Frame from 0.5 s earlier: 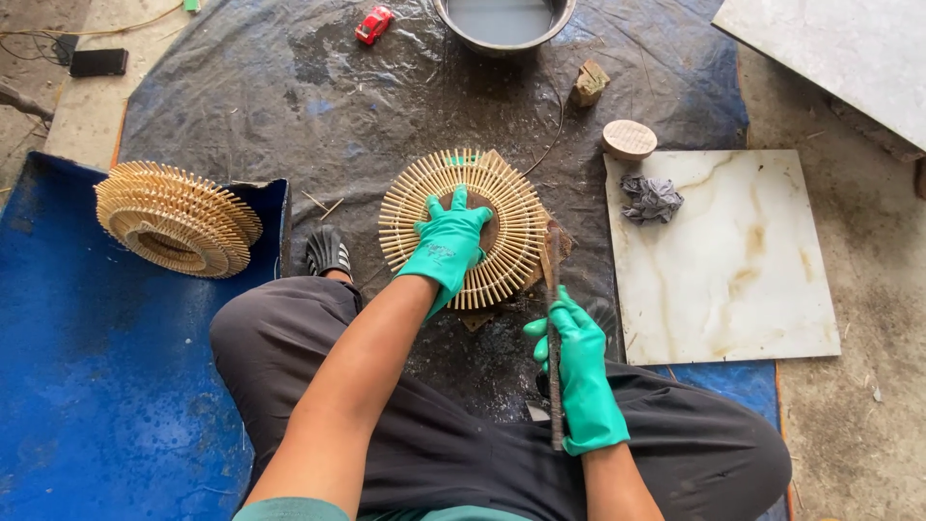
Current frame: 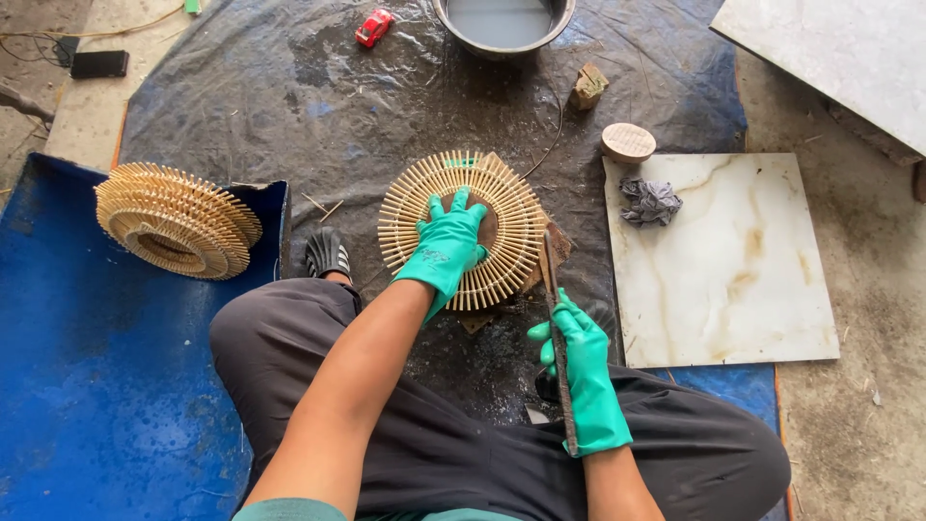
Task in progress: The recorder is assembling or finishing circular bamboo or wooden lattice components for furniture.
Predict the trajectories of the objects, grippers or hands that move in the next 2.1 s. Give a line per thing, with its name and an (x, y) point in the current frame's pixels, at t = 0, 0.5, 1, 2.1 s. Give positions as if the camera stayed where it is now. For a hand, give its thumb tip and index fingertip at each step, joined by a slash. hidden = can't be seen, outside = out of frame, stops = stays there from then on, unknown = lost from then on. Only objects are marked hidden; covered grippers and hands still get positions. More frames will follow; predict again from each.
left hand: (483, 257)/(488, 217) (476, 259)/(460, 205) (487, 249)/(466, 196) (486, 246)/(478, 190)

